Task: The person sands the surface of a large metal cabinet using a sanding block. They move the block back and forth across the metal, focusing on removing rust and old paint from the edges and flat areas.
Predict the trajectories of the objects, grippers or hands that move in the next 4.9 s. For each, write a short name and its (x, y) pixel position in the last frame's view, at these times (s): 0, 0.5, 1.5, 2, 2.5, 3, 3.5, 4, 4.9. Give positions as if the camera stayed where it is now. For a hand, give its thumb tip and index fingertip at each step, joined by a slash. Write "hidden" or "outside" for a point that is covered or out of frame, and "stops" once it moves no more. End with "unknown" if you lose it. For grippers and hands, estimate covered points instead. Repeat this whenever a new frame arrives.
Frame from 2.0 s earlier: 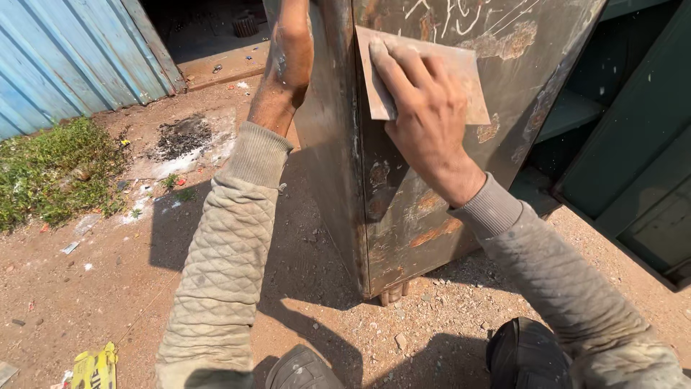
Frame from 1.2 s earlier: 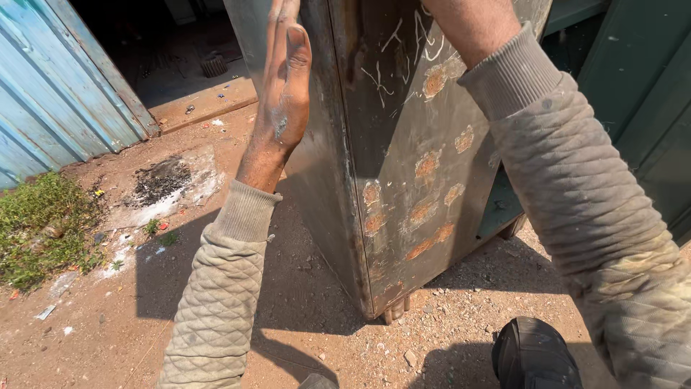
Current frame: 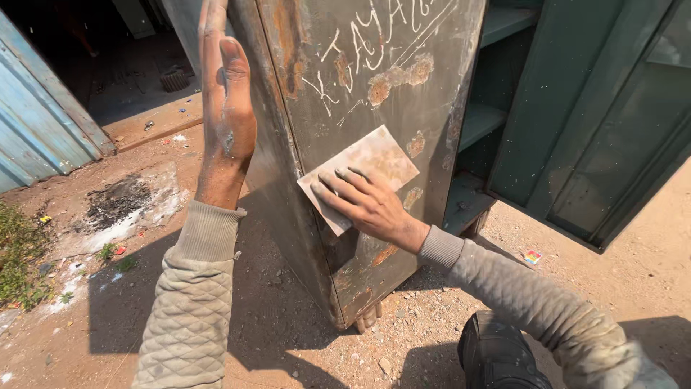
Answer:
flat rectangular metal scraper (sanding plate): (358, 178) (422, 65) (468, 45) (451, 79) (436, 108) (404, 128) (387, 161) (363, 182) (403, 231)
left hand: (232, 60)/(225, 3) (286, 61)/(214, 12) (277, 67)/(216, 27) (276, 74)/(211, 35) (255, 71)/(192, 34) (265, 80)/(207, 41) (259, 80)/(199, 43) (246, 85)/(181, 57) (297, 122)/(240, 78)
right hand: (333, 182)/(305, 153) (399, 66)/(393, 44) (446, 72)/(449, 55) (436, 79)/(438, 59) (421, 142)/(427, 121) (405, 155)/(408, 123) (386, 175)/(386, 139) (368, 214)/(373, 181) (409, 215)/(412, 205)

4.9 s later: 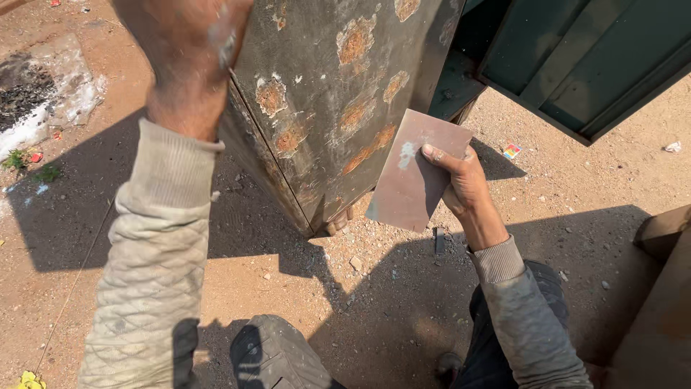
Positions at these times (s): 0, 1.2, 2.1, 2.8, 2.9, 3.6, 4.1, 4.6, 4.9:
flat rectangular metal scraper (sanding plate): (419, 171) (342, 196) (320, 119) (323, 166) (328, 160) (464, 69) (407, 139) (388, 143) (412, 116)
left hand: (293, 37)/outside (217, 43)/outside (257, 45)/(254, 27) (231, 48)/(162, 5) (225, 34)/outside (216, 54)/(151, 21) (226, 53)/(132, 16) (230, 59)/(154, 17) (222, 71)/(147, 33)
right hand: (428, 153)/(430, 139) (304, 192)/(301, 167) (301, 138)/(297, 114) (315, 170)/(322, 154) (306, 185)/(313, 163) (443, 67)/(450, 47) (412, 137)/(416, 112) (463, 96)/(475, 73) (430, 107)/(441, 78)

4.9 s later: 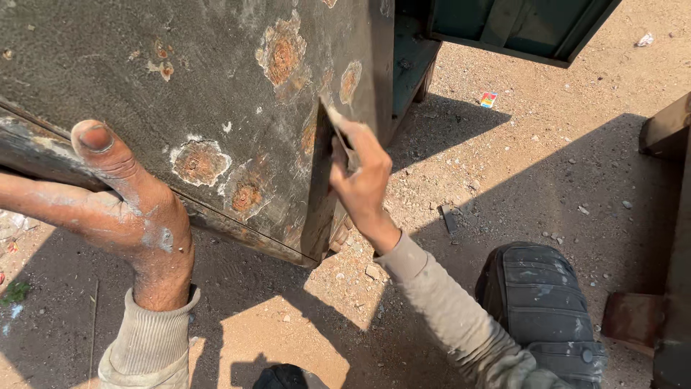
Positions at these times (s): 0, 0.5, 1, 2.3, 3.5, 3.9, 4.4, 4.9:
flat rectangular metal scraper (sanding plate): (339, 133) (362, 68) (324, 98) (354, 71) hidden (393, 123) (367, 149) (395, 96)
left hand: (116, 172)/(6, 172) (119, 168)/outside (125, 174)/outside (145, 171)/(7, 188) (117, 166)/outside (127, 153)/(16, 145) unknown
right hand: (353, 118)/(350, 86) (343, 89)/(337, 57) (332, 136)/(320, 107) (335, 92)/(328, 58) (307, 110)/(310, 91) (382, 99)/(379, 89) (367, 146)/(368, 129) (385, 111)/(386, 97)

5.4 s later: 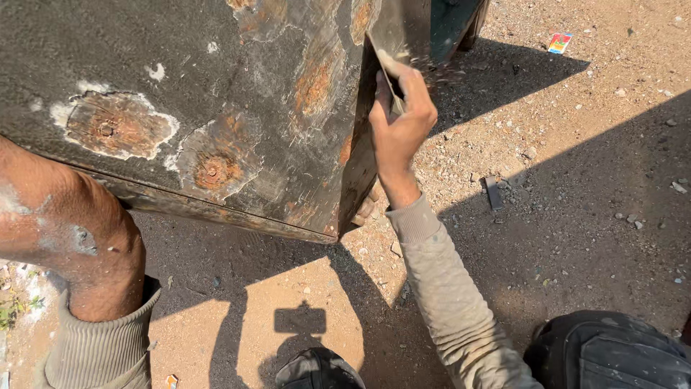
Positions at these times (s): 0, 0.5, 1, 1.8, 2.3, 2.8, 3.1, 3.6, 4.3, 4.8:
flat rectangular metal scraper (sanding plate): (389, 63) (372, 83) (358, 91) (379, 50) (389, 31) (374, 61) (348, 65) (417, 52) (391, 92) (339, 177)
left hand: (65, 142)/(1, 128) (63, 131)/(21, 119) (62, 112)/(35, 101) (23, 135)/(50, 129) (16, 124)/(51, 121) (16, 130)/(40, 123) (17, 136)/(36, 128) (17, 145)/(19, 131) (44, 127)/(25, 108) (55, 127)/(24, 105)
right hand: (374, 108)/(376, 77) (368, 111)/(363, 74) (353, 118)/(359, 89) (379, 70)/(383, 33) (385, 58)/(394, 18) (362, 60)/(368, 30) (354, 86)/(357, 40) (402, 60)/(410, 35) (367, 130)/(372, 109) (339, 168)/(338, 146)

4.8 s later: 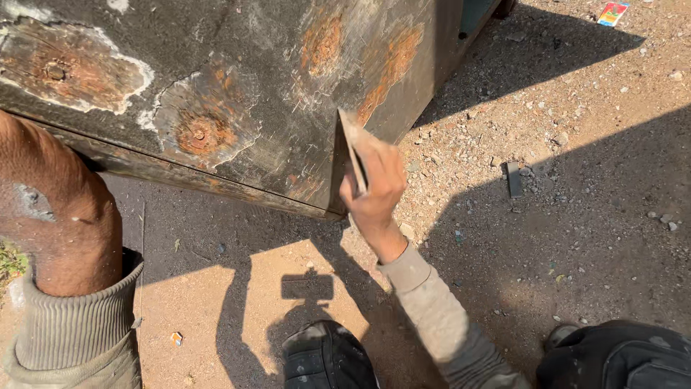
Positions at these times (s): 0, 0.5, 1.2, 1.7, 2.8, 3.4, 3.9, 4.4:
flat rectangular metal scraper (sanding plate): (357, 151) (330, 187) (345, 199) (306, 133) (304, 185) (291, 113) (274, 172) (209, 123)
left hand: (22, 58)/outside (17, 67)/outside outside (127, 99)/(61, 69) (185, 178)/(160, 125) (258, 205)/(222, 171) (237, 217)/(249, 170) (191, 182)/(217, 138)
right hand: (358, 141)/(359, 116) (338, 151)/(336, 126) (318, 215)/(322, 200) (297, 192)/(299, 171) (260, 195)/(264, 162) (285, 151)/(276, 119) (242, 202)/(221, 173) (139, 184)/(96, 149)

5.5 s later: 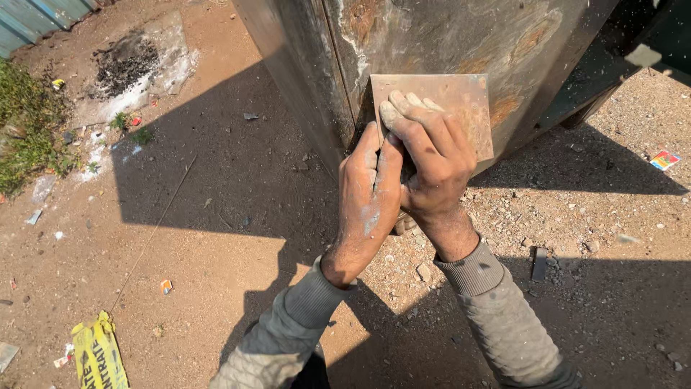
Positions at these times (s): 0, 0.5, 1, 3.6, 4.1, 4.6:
flat rectangular metal scraper (sanding plate): (432, 119) (453, 56) (452, 105) (422, 131) (432, 190) (444, 140)
left hand: (412, 56)/(422, 44) (401, 121)/(409, 104) (421, 84)/(425, 58) (318, 3)/outside (400, 183)/(360, 136) (393, 187)/(350, 150)
right hand: (368, 116)/(384, 90) (404, 120)/(414, 90) (405, 105)/(410, 74) (395, 152)/(393, 125) (410, 155)/(408, 126) (424, 171)/(419, 154)

